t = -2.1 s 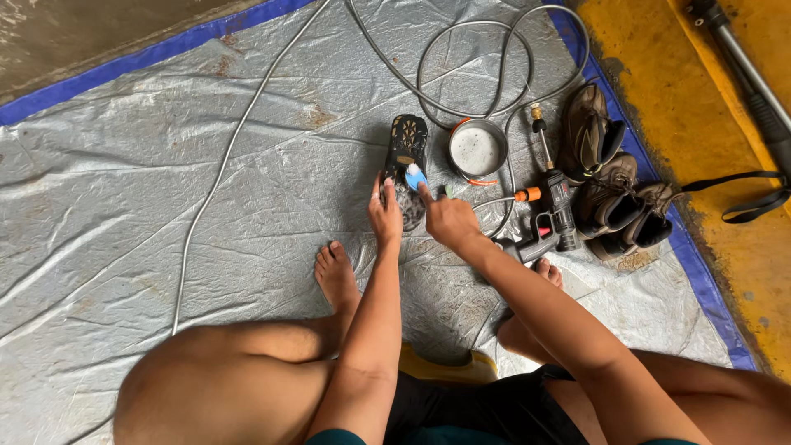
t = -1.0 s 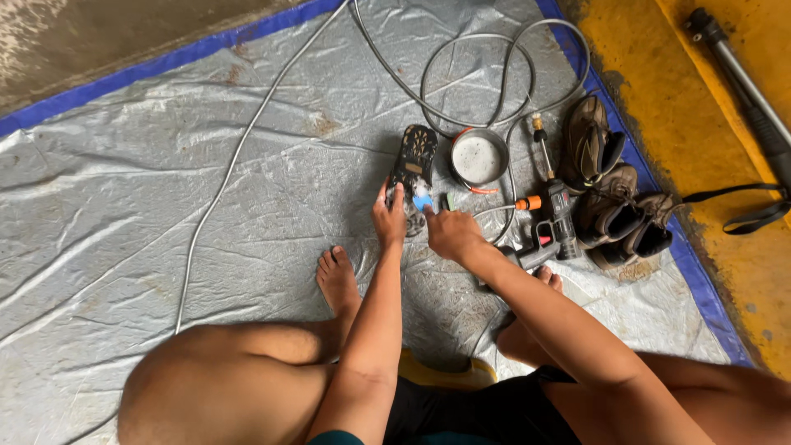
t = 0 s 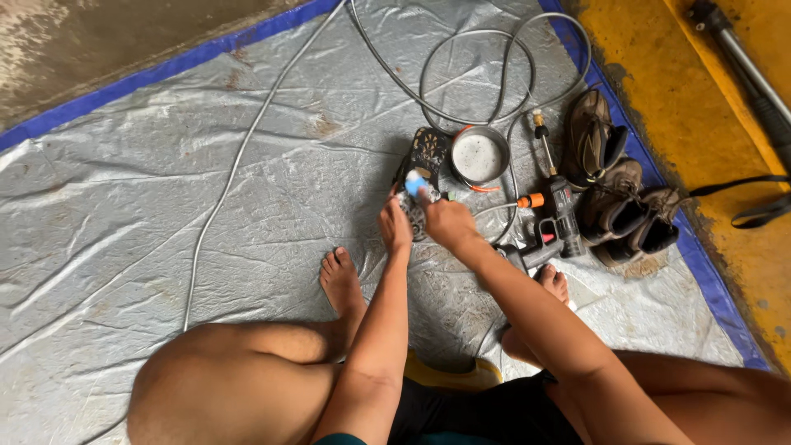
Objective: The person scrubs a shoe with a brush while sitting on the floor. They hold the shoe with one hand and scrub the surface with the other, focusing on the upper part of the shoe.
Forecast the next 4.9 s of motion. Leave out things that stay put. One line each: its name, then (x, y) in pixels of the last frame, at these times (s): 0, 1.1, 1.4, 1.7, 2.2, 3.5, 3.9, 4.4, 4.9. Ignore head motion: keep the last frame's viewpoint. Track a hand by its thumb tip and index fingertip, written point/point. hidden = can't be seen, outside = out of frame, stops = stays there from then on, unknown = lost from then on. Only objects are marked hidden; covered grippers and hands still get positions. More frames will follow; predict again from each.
blue scrub brush: (430, 199) (415, 191) (426, 209) (418, 193) (427, 197) (424, 193) (421, 185) (436, 189) (446, 192)
left hand: (394, 204)/(402, 185) (382, 196)/(390, 184) (390, 201)/(399, 202) (396, 198)/(397, 202) (395, 198)/(398, 202) (387, 190)/(384, 192) stops
right hand: (429, 217)/(421, 205) (413, 198)/(402, 181) (429, 219)/(414, 203) (418, 200)/(405, 182) (423, 202)/(410, 192) (424, 198)/(408, 185) (419, 189)/(404, 176) (434, 191)/(420, 182) (443, 199)/(431, 189)

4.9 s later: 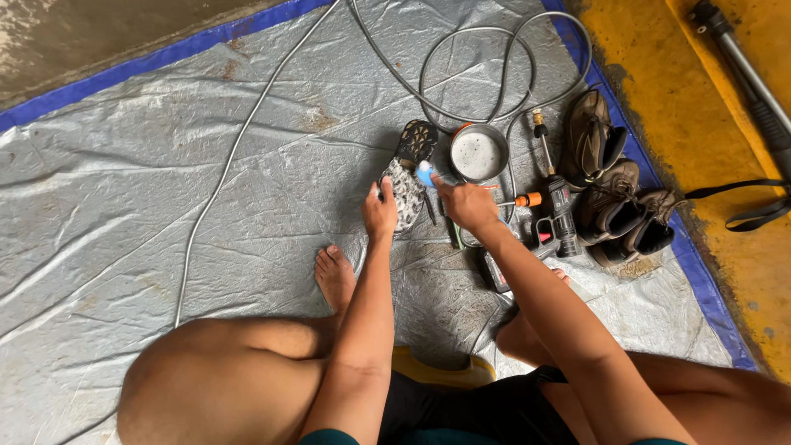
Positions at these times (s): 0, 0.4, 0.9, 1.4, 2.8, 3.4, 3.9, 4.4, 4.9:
brown hiking shoe with black sole: (408, 176) (406, 176) (396, 169) (388, 172) (396, 178) (408, 190) (421, 192) (431, 200) (431, 198)
blue scrub brush: (446, 188) (445, 195) (425, 197) (407, 202) (419, 212) (436, 213) (462, 198) (446, 195) (445, 196)
left hand: (384, 179)/(377, 184) (383, 179)/(378, 186) (369, 176)/(377, 182) (362, 183)/(375, 197) (363, 189)/(370, 196) (391, 189)/(373, 192) (406, 188)/(387, 192) (415, 194)/(401, 194) (415, 189)/(400, 190)
right hand: (443, 194)/(430, 184) (448, 206)/(428, 192) (420, 203)/(414, 184) (402, 213)/(400, 191) (413, 223)/(408, 208) (439, 224)/(426, 208) (466, 203)/(444, 187) (452, 205)/(431, 182) (449, 203)/(428, 184)

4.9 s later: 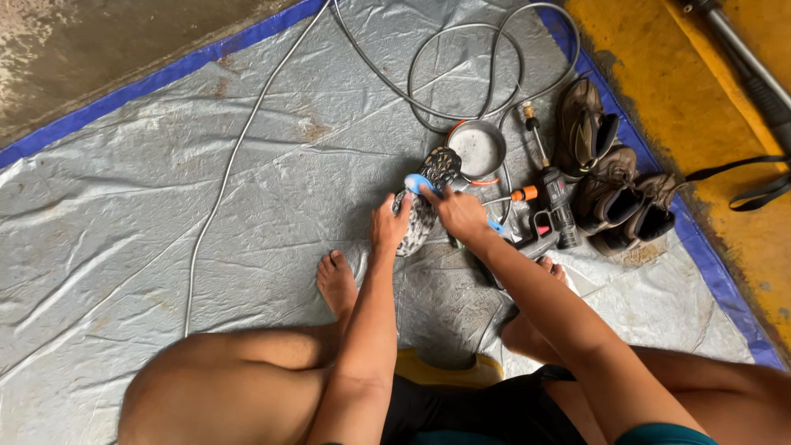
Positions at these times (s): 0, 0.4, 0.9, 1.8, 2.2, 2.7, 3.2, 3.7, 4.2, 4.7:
brown hiking shoe with black sole: (425, 201) (424, 200) (413, 188) (415, 188) (419, 193) (423, 195) (428, 202) (427, 204) (427, 202) (416, 197)
blue scrub brush: (439, 199) (458, 210) (471, 174) (476, 156) (444, 191) (435, 191) (443, 186) (454, 175) (440, 189) (451, 195)
left hand: (408, 194)/(394, 195) (409, 194)/(395, 196) (395, 184)/(383, 188) (399, 184)/(385, 187) (394, 188)/(389, 191) (415, 202)/(396, 195) (424, 212)/(408, 206) (429, 211)/(406, 210) (430, 211)/(412, 212) (403, 201)/(402, 213)
right hand: (443, 206)/(421, 188) (467, 220)/(439, 202) (464, 192)/(458, 163) (470, 162)/(468, 149) (454, 202)/(432, 185) (444, 204)/(422, 193) (438, 193)/(450, 198) (452, 180)/(459, 188) (452, 197)/(454, 201) (457, 200)/(435, 192)

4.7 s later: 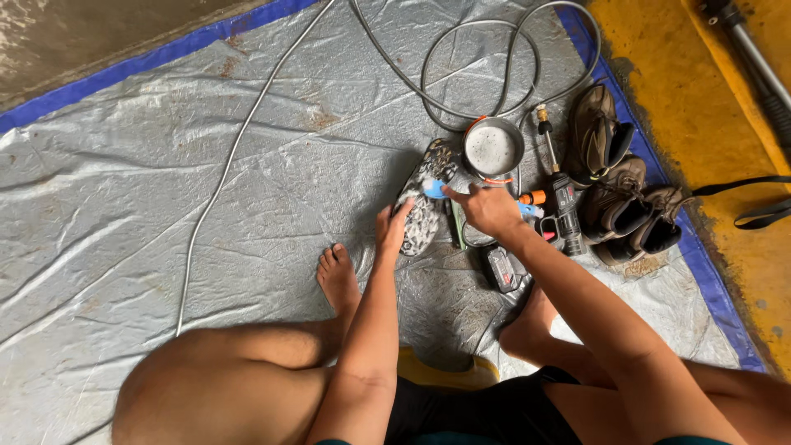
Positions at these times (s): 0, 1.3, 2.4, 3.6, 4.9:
blue scrub brush: (461, 197) (457, 191) (448, 187) (454, 163) (447, 182)
left hand: (412, 200)/(409, 212) (399, 188)/(392, 183) (407, 195)/(398, 188) (418, 193)/(407, 192) (410, 188)/(404, 175)
right hand: (467, 203)/(444, 193) (468, 205)/(434, 193) (458, 190)/(425, 188) (469, 173)/(476, 181) (453, 190)/(427, 175)

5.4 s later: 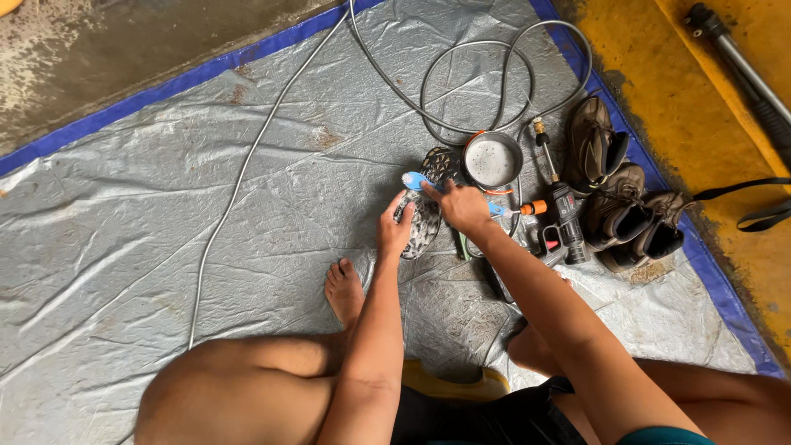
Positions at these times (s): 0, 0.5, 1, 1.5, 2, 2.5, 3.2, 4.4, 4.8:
blue scrub brush: (441, 193) (450, 199) (450, 205) (461, 206) (483, 202) (461, 215) (450, 212) (451, 194) (460, 200)
left hand: (412, 202)/(406, 190) (414, 202)/(408, 190) (414, 203)/(407, 190) (411, 201)/(404, 190) (406, 205)/(400, 194) (431, 210)/(412, 191) (408, 205)/(391, 192) stops
right hand: (447, 201)/(420, 186) (451, 207)/(427, 192) (452, 215)/(434, 203) (459, 212)/(446, 200) (481, 205)/(469, 191) (465, 222)/(446, 209) (452, 219)/(433, 203) (459, 206)/(437, 183) (453, 201)/(450, 181)

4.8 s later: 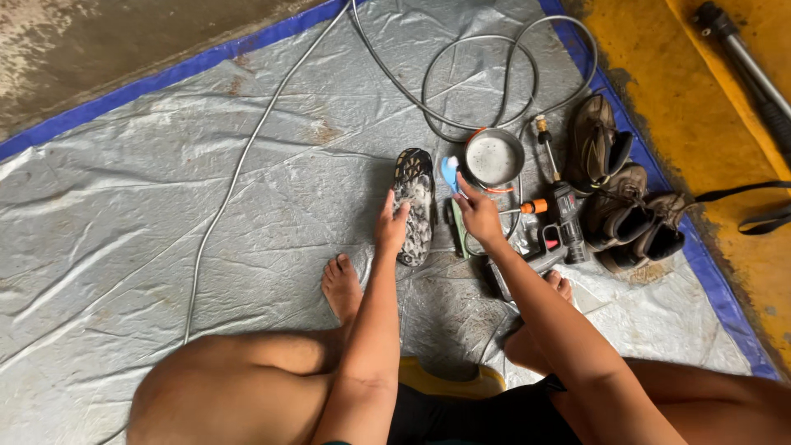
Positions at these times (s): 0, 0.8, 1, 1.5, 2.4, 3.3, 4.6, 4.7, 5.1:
brown hiking shoe with black sole: (414, 206) (411, 208) (408, 205) (408, 207) (419, 207) (433, 206) (408, 201) stops
blue scrub brush: (462, 195) (440, 184) (438, 223) (435, 201) (442, 210) (460, 198) (447, 223) (453, 219) (451, 216)
left hand: (407, 203)/(390, 190) (414, 206)/(388, 188) (414, 204)/(385, 186) (415, 206)/(385, 189) (423, 205)/(394, 185) (436, 207)/(413, 181) (425, 224)/(413, 203) stops
right hand: (455, 197)/(452, 176) (434, 181)/(433, 167) (429, 227)/(427, 208) (430, 204)/(426, 182) (451, 218)/(423, 201) (471, 209)/(445, 187) (453, 224)/(439, 205) (455, 227)/(439, 208) (455, 225)/(437, 213)

